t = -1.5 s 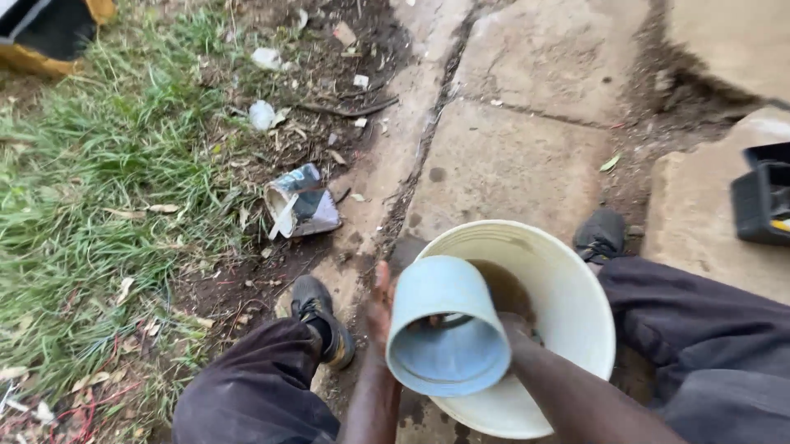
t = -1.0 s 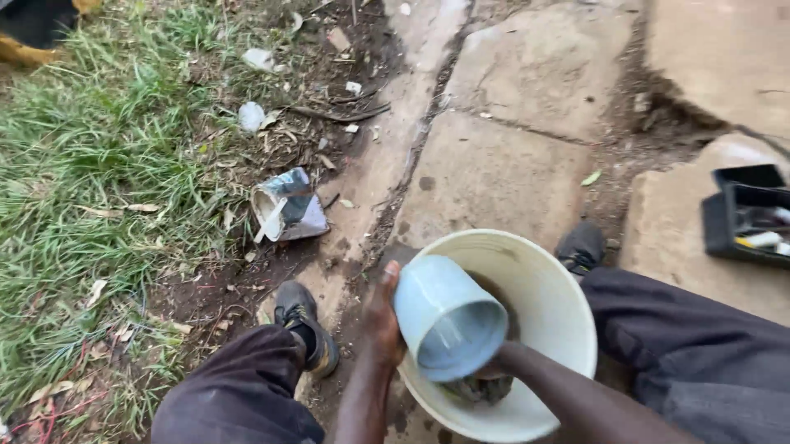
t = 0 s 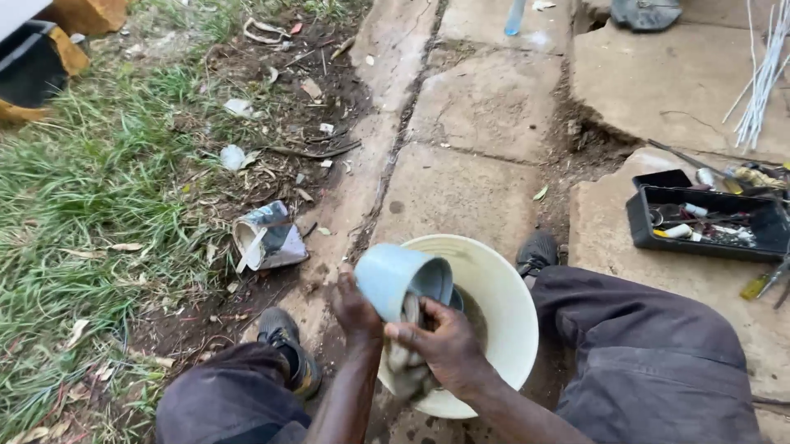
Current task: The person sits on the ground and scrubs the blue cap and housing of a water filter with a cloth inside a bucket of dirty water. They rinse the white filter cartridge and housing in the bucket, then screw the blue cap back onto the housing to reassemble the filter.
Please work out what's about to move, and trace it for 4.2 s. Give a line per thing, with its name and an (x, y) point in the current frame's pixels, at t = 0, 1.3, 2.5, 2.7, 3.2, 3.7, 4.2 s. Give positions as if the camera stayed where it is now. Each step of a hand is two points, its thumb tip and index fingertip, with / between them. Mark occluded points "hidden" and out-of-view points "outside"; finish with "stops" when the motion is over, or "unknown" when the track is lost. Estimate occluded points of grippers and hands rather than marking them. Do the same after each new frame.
light blue cylindrical filter housing: (402, 284) (402, 297) (393, 307) (398, 297) (396, 317) (387, 304) (409, 315)
wet grey-brown cloth: (409, 355) (416, 336) hidden hidden (457, 345) (424, 362) hidden
left hand: (339, 274)/(369, 290) (354, 261)/(368, 297) (362, 266)/(371, 279) (356, 259)/(366, 290) (359, 262)/(377, 277) (339, 259)/(355, 267) (385, 264)/(379, 277)
right hand: (394, 333)/(394, 311) (408, 351)/(403, 322) (405, 347)/(405, 334) (393, 341)/(404, 340) (400, 375)/(399, 364) (414, 329)/(410, 315) (392, 386)/(395, 352)

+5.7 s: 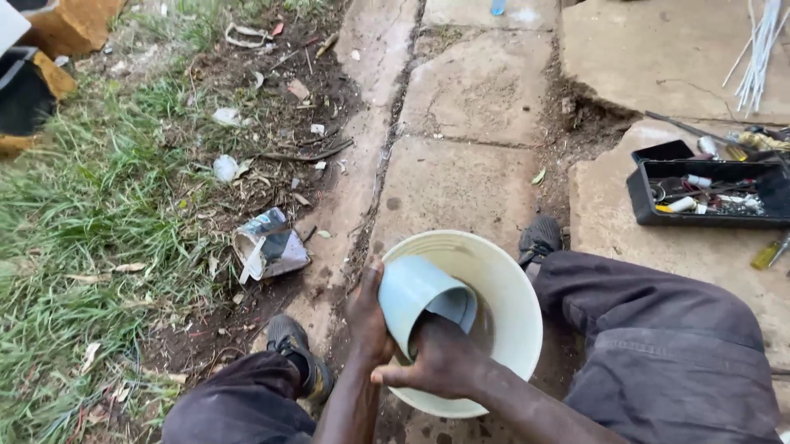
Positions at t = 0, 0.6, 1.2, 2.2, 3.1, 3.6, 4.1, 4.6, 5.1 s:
light blue cylindrical filter housing: (425, 303) (438, 292) (423, 297) (442, 292) (406, 309) (435, 314) (421, 306) (382, 279) (390, 283)
wet grey-brown cloth: hidden (415, 353) hidden hidden hidden hidden hidden (406, 342) (463, 298)
left hand: (375, 270)/(391, 277) (382, 260)/(403, 268) (364, 291)/(405, 265) (401, 275)/(402, 254) (362, 297)/(370, 268) (397, 286)/(395, 274) (360, 285)/(404, 276) (331, 266)/(356, 245) (332, 273)/(370, 256)
right hand: (382, 376)/(411, 357) (414, 333)/(416, 325) (440, 337)/(417, 280) (419, 363)/(414, 340) (384, 377)/(387, 332) (414, 352)/(416, 355) (402, 362)/(390, 345) (427, 378)/(400, 358) (437, 299)/(459, 278)

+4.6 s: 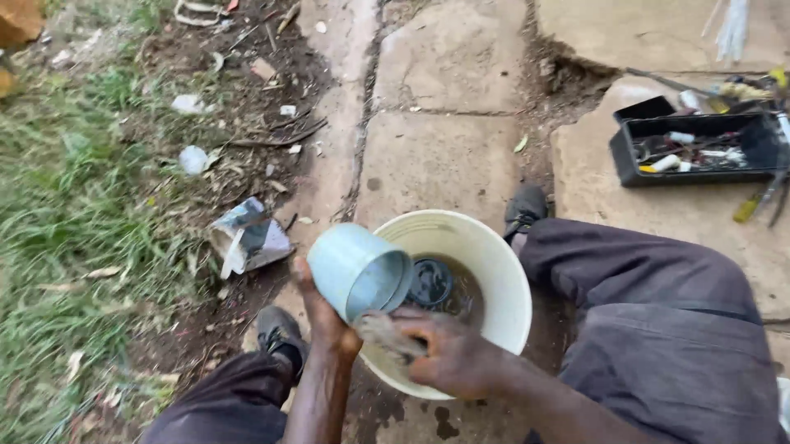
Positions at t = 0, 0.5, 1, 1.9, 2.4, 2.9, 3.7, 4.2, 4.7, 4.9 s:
light blue cylindrical filter housing: (359, 274) (369, 277) (388, 300) (411, 319) (395, 322) (358, 303) (406, 318) (405, 321) (402, 299) (420, 277)
wet grey-brown cloth: (389, 337) (445, 287) (449, 314) hidden hidden (369, 344) (423, 355) (407, 347) (413, 326) (442, 302)
long thin dark screwdriver: (787, 326) (787, 326) (787, 326) (787, 326) (787, 326) (660, 329) (562, 407) (458, 379) (432, 385) (460, 361)
left hand: (301, 266)/(331, 239) (305, 273)/(347, 249) (335, 262)/(358, 252) (351, 266)/(378, 272) (352, 267)/(365, 267) (319, 253)/(335, 254) (318, 271)/(374, 267) (326, 280)/(379, 274) (341, 277)/(375, 259) (355, 285)/(381, 261)
right hand: (413, 372)/(384, 354) (417, 291)/(441, 265) (435, 303)/(442, 281) (348, 396)/(344, 381) (343, 389)/(337, 363) (664, 347)/(670, 334) outside/(611, 431) outside/(488, 402) (463, 428)/(442, 387) (486, 394)/(461, 350)

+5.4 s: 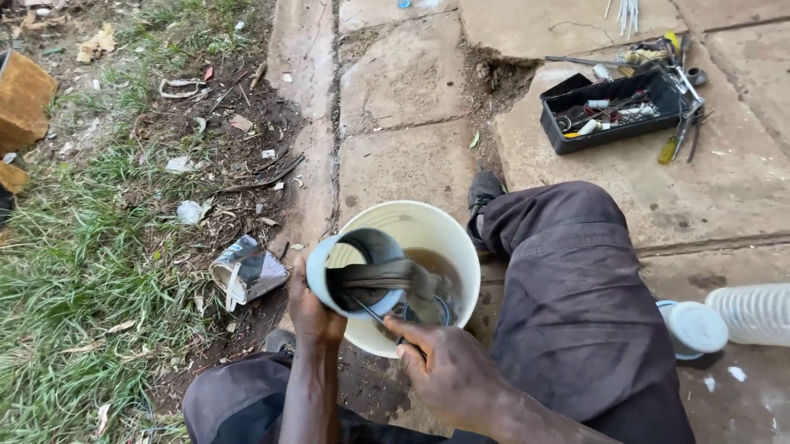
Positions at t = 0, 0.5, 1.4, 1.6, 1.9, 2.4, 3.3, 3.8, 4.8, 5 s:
light blue cylindrical filter housing: (355, 274) (359, 273) (353, 281) (357, 280) (359, 279) (360, 267) (368, 267) (358, 297) (357, 275) (362, 292)
wet grey-brown cloth: (389, 281) (379, 284) (364, 284) (373, 287) (382, 285) (378, 272) (392, 273) (386, 315) (384, 302) (394, 326)
long thin dark screwdriver: (385, 322) (391, 299) (421, 307) (435, 297) (404, 308) (389, 297) (399, 272) (414, 299) (394, 317) (395, 317)
left hand: (294, 263)/(326, 247) (300, 264)/(333, 248) (292, 261)/(323, 249) (295, 261)/(326, 257) (294, 262)/(326, 247) (300, 259)/(333, 239) (306, 253)/(337, 250) (298, 264)/(330, 269) (282, 260)/(338, 237) (301, 258)/(335, 259)
right hand: (407, 352)/(388, 323) (420, 321)/(402, 301) (458, 341)/(444, 318) (486, 353)/(468, 314) (442, 353)/(422, 318) (423, 339)/(402, 306) (423, 282)/(430, 294) (455, 293)/(442, 297) (421, 346)/(398, 323) (432, 339)/(408, 322)

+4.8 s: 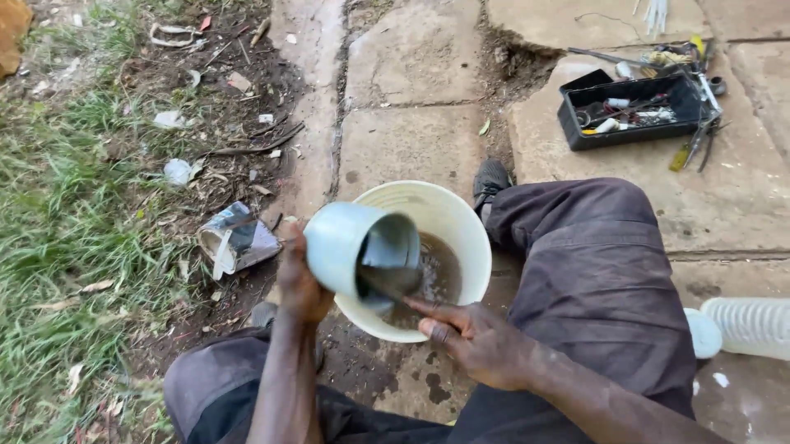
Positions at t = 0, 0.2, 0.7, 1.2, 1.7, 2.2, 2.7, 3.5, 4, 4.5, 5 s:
light blue cylindrical filter housing: (362, 253) (363, 271) (359, 246) (330, 243) (335, 240) (339, 249) (328, 244) (328, 247) (290, 261) (327, 253) (329, 255)
wet grey-brown cloth: (389, 284) (395, 309) (398, 301) (390, 279) (376, 264) (387, 293) (383, 261) (380, 267) (278, 318) (337, 296) (345, 296)
long thin dark screwdriver: (401, 300) (403, 300) (413, 288) (388, 266) (380, 279) (379, 254) (398, 246) (384, 242) (371, 308) (414, 285) (439, 275)
left hand: (284, 231)/(343, 211) (301, 230)/(336, 235) (315, 229)/(335, 230) (282, 221)/(275, 230) (265, 224)/(288, 226) (281, 225)/(292, 238) (259, 222)/(279, 219) (261, 225)/(277, 234) (271, 221)/(286, 230) (264, 230)/(287, 228) (264, 228)/(287, 225)
right hand: (428, 332)/(402, 306) (440, 325)/(416, 306) (422, 304)/(413, 283) (400, 280)/(389, 263) (406, 303)/(389, 279) (406, 259)/(400, 251) (419, 265)/(420, 262) (425, 266)/(415, 263) (418, 321)/(384, 317) (451, 306)/(439, 290) (481, 298)/(469, 271)

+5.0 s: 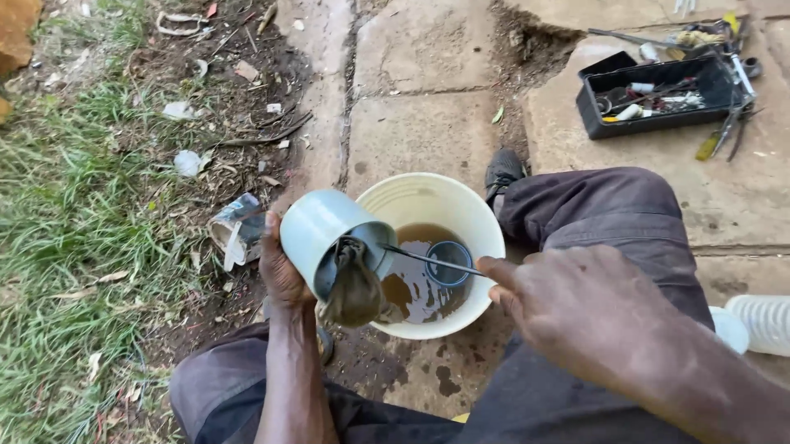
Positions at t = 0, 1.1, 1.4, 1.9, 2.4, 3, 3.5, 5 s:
light blue cylindrical filter housing: (336, 244) (341, 252) (341, 247) (346, 244) (386, 252) (353, 249) (331, 232) (343, 244)
wet grey-brown cloth: (353, 286) (356, 302) (362, 297) (363, 296) (412, 285) (387, 279) (367, 253) (378, 270)
long thin dark screwdriver: (451, 265) (392, 282) (385, 305) (384, 301) (408, 297) (390, 279) (379, 287) (381, 266)
left hand: (268, 218)/(292, 214) (261, 220)/(307, 219) (257, 229)/(301, 217) (261, 224)/(307, 219) (311, 237)/(350, 241) (310, 237)/(328, 216) (271, 227)/(333, 215) (275, 215)/(311, 227)
right hand: (495, 289)/(482, 261) (463, 322)/(423, 287) (420, 332)/(389, 308) (419, 328)/(393, 304) (450, 327)/(415, 284) (433, 308)/(411, 275) (400, 304)/(379, 280) (414, 282)/(420, 288)

